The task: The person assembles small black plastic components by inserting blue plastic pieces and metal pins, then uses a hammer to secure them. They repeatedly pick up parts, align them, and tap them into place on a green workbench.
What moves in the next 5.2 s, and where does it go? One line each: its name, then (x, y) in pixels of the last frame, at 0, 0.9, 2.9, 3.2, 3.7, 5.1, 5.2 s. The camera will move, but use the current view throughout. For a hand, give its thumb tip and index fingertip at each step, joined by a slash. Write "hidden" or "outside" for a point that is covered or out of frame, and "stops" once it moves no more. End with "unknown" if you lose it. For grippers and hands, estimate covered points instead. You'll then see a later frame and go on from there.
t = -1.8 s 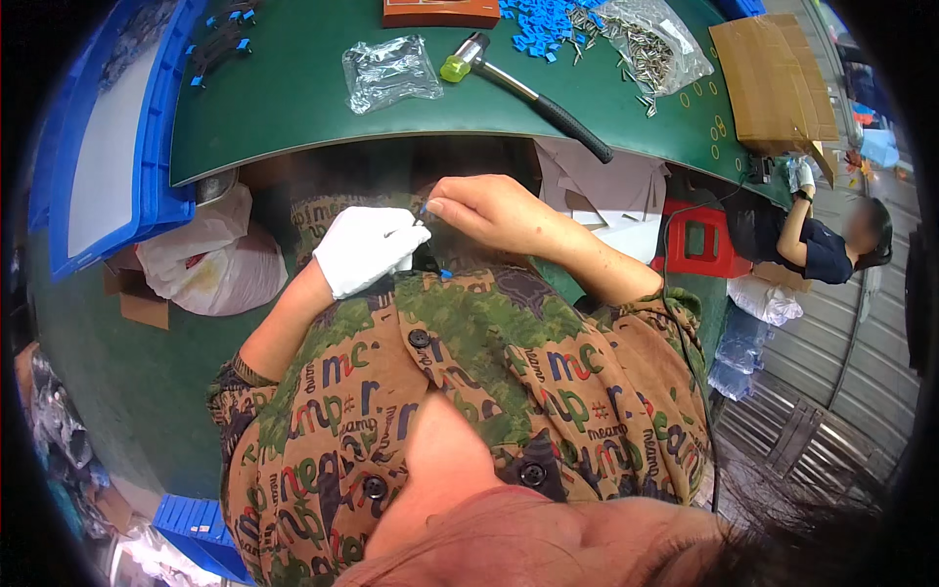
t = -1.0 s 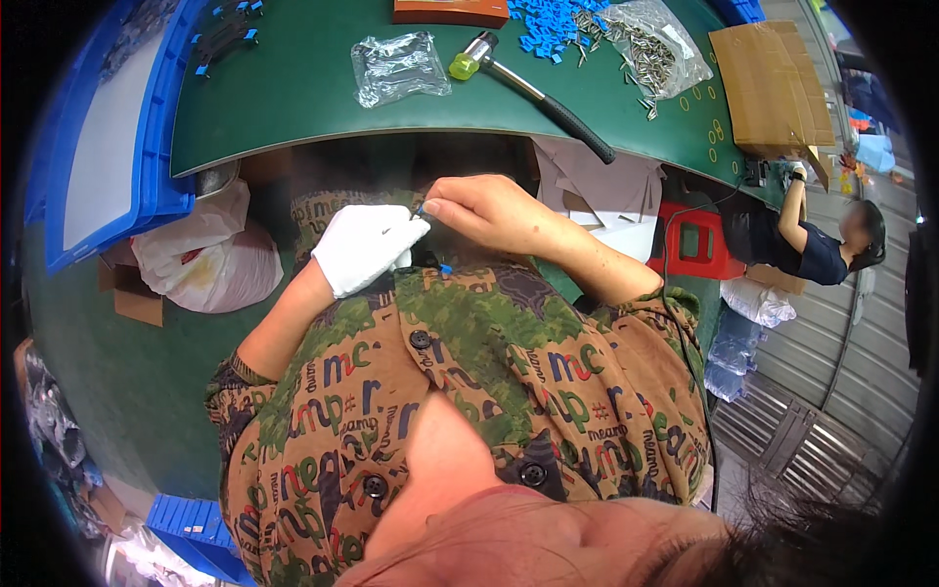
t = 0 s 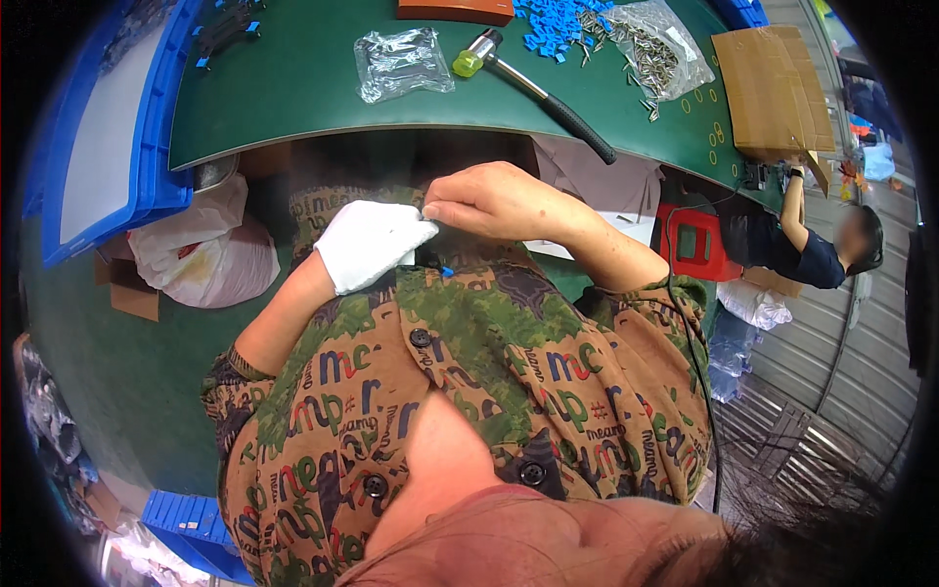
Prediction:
mallet with yellow-green head and black grip: (534, 91) (534, 91) (567, 49) outside outside outside outside
black X-shaped bracket with blue clips: (428, 252) (431, 254) outside outside stops
left hand: (432, 232)/(416, 244) (436, 236)/(417, 248) outside outside outside outside outside
right hand: (434, 215)/(438, 212) (439, 217)/(443, 211) (560, 68)/(565, 58) outside outside outside outside

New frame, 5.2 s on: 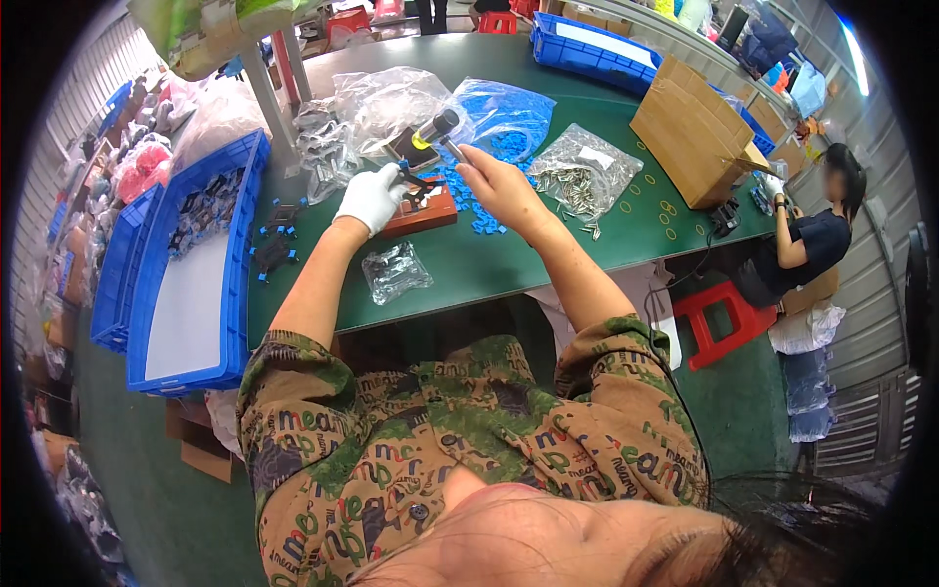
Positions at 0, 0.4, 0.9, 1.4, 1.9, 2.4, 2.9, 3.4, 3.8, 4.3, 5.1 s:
mallet with yellow-green head and black grip: (468, 166) (472, 130) (477, 165) (494, 259) (489, 259) (500, 265) stops
black X-shaped bracket with blue clips: (417, 183) (415, 180) (411, 180) (295, 239) (324, 217) stops
black X-shaped bracket: (395, 271) (395, 271) (395, 271) (395, 271) (395, 271) (395, 271) (395, 271) (409, 302) (408, 320) (400, 325) (412, 324)
small clear plastic bag: (396, 273) (396, 273) (396, 273) (396, 273) (396, 273) (396, 273) (396, 273) (410, 301) (409, 317) (397, 324) (421, 306)
left hand: (403, 187)/(396, 174) (403, 185)/(395, 172) (398, 187)/(390, 172) (284, 237)/(280, 215) (314, 204)/(317, 195) (338, 285)/(333, 269) (329, 294)/(329, 281) (378, 361)/(389, 357) (400, 331)/(413, 326) (394, 327)/(401, 312) (409, 324)/(421, 313)
right hand: (462, 168)/(460, 148) (461, 133)/(460, 109) (474, 176)/(469, 156) (497, 268)/(496, 256) (494, 256)/(491, 240) (396, 161)/(393, 158) (331, 207)/(331, 203) (428, 365)/(404, 336) (431, 361)/(415, 352) (424, 327)/(423, 295) (430, 294)/(425, 289)

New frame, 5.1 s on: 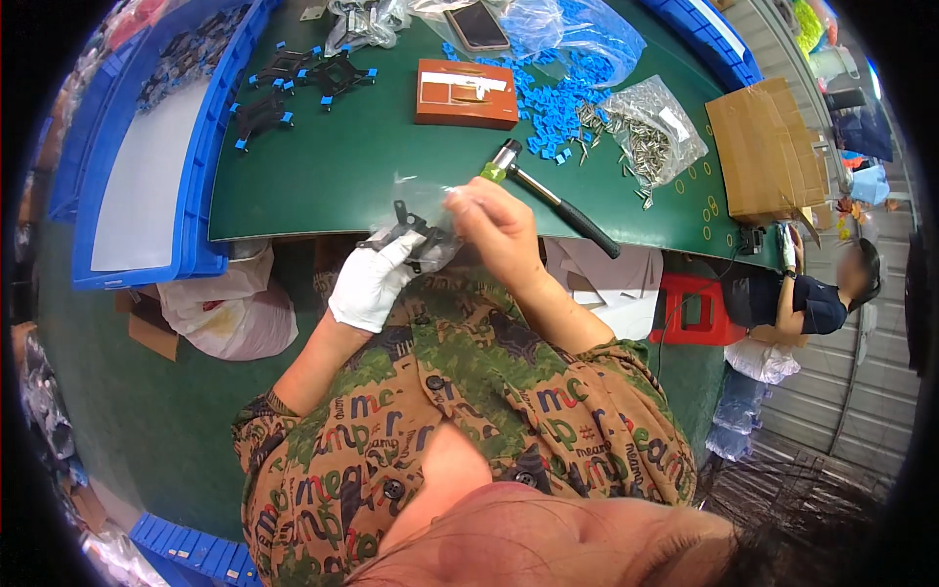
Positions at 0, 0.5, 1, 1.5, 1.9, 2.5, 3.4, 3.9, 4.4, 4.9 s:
black X-shaped bracket: (408, 235) (389, 236) (394, 221) (397, 216) (385, 196) (432, 235) (449, 262) (439, 265) (422, 291) (426, 311)
small clear plastic bag: (428, 217) (647, 144) (557, 28) outside hidden hidden hidden hidden hidden hidden
small metal pin: hidden hidden hidden hidden hidden hidden (567, 168) (454, 255) (425, 253) (426, 281)
left hand: (408, 237)/(425, 225) (355, 220)/(388, 240) (385, 226)/(398, 220) (393, 217)/(399, 213) (378, 207)/(382, 178) (433, 238)/(433, 197) (440, 254)/(448, 233) (436, 267)/(437, 256) (425, 274)/(434, 282) (428, 292)/(430, 301)
right hand: (451, 209)/(445, 199) (651, 140)/(661, 133) (561, 47)/(554, 31) (492, 2)/outside (489, 23)/(496, 7) (576, 173)/(571, 163) (575, 177)/(573, 170) (462, 265)/(464, 252) (446, 258)/(440, 239) (436, 275)/(430, 265)

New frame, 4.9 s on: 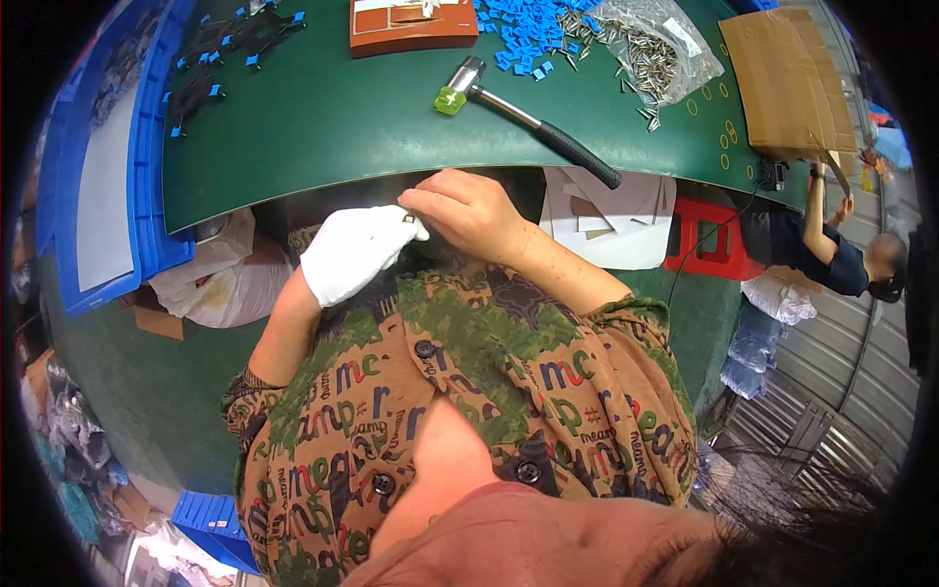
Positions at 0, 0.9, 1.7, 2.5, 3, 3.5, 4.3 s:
black X-shaped bracket: (412, 249) (411, 262) (412, 258) (420, 261) (421, 265) (422, 267) (424, 275)
small metal pin: (408, 217) (404, 224) (413, 221) (416, 225) (422, 233) (421, 234) hidden
small blue plastic clip: hidden hidden (535, 79) (530, 90) (440, 224) (422, 225) (424, 239)
left hand: (409, 230)/(417, 238) (405, 235)/(410, 252) (414, 235)/(413, 251) (415, 239)/(417, 253) (423, 242)/(420, 258) (424, 244)/(421, 259) (430, 251)/(425, 270)
right hand: (420, 209)/(409, 199) (412, 228)/(405, 214) (542, 80)/(541, 71) (531, 94)/(548, 92) (447, 237)/(463, 227) (431, 231)/(435, 226) (430, 245)/(436, 236)

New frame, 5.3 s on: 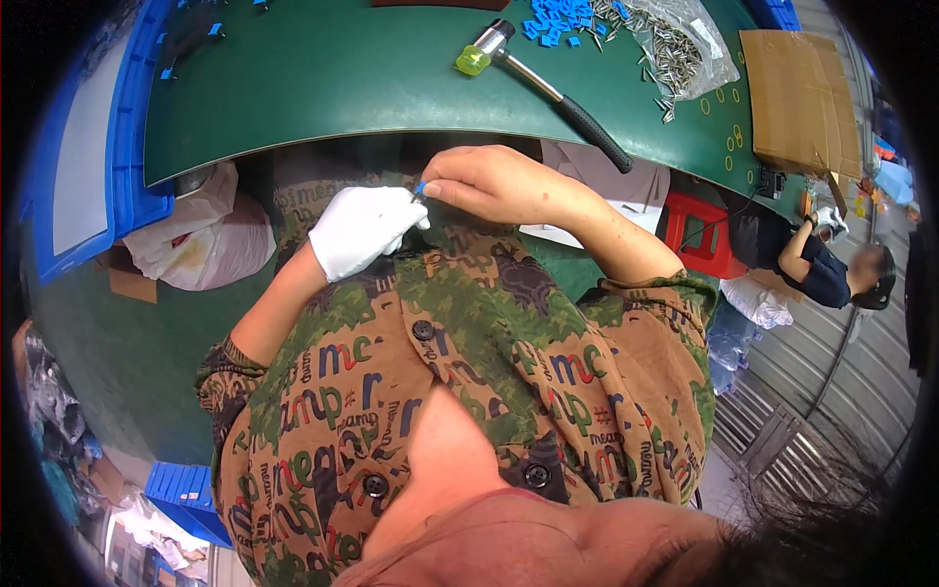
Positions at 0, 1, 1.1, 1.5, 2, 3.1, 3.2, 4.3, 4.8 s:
black X-shaped bracket: (414, 238) (415, 244) (404, 250) (392, 204) (431, 163) (416, 153) (417, 154) (428, 183) (421, 199)
small blue plastic clip: (420, 188) (414, 209) hidden hidden hidden hidden hidden hidden hidden
small metal pin: hidden hidden hidden hidden hidden (593, 43) (594, 43) (416, 144) (408, 168)
left hand: (419, 209)/(417, 229) (419, 218)/(422, 238) (410, 217)/(412, 238) (376, 191)/(386, 201) (417, 187)/(415, 193) (396, 147)/(419, 132) (398, 147)/(421, 135) (422, 160)/(426, 157) (403, 182)/(418, 182)
right hand: (433, 192)/(430, 189) (416, 210)/(439, 227) (408, 224)/(430, 233) (607, 65)/(604, 55) (590, 41)/(596, 35) (602, 45)/(602, 37) (601, 44)/(600, 36) (428, 160)/(424, 143) (428, 169)/(410, 151)

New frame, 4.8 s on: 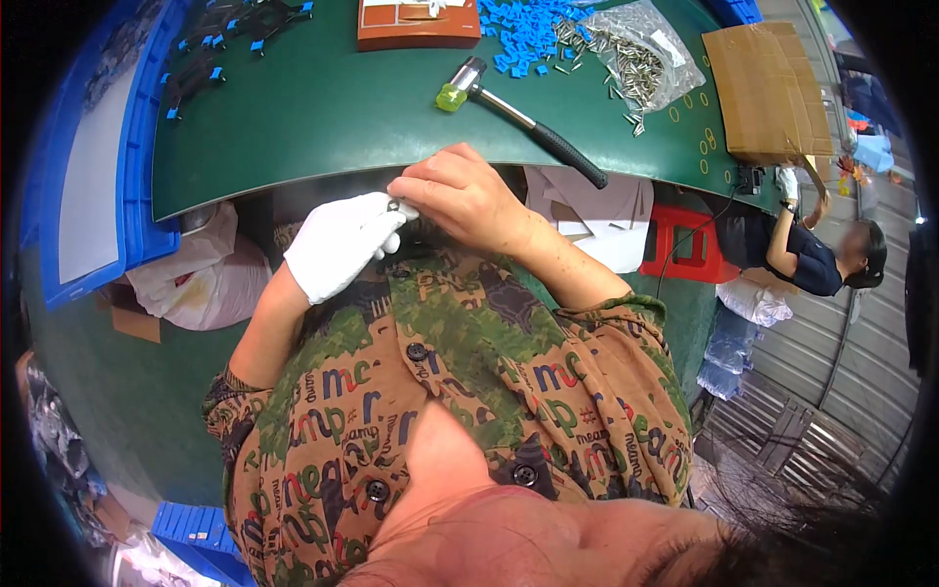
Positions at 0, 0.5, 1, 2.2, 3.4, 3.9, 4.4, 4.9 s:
black X-shaped bracket: (409, 232) (413, 249) (413, 250) (410, 257) (423, 262) (424, 263) (426, 269) (430, 270)
small metal pin: (395, 204) (398, 221) (397, 222) (408, 222) (419, 229) (420, 232) hidden hidden
small blue plastic clip: hidden hidden hidden (521, 81) (424, 214) (424, 224) (426, 237) (429, 238)
left hand: (392, 218)/(405, 217) (399, 231)/(413, 240) (400, 233)/(414, 244) (411, 233)/(420, 245) (420, 242)/(426, 252) (422, 243)/(422, 257) (423, 256)/(413, 262) (427, 260)/(413, 266)
right hand: (413, 204)/(395, 189) (413, 212)/(399, 203) (411, 217)/(399, 206) (534, 83)/(526, 73) (434, 224)/(434, 214) (438, 232)/(440, 223) (442, 242)/(445, 236) (446, 241)/(446, 234)

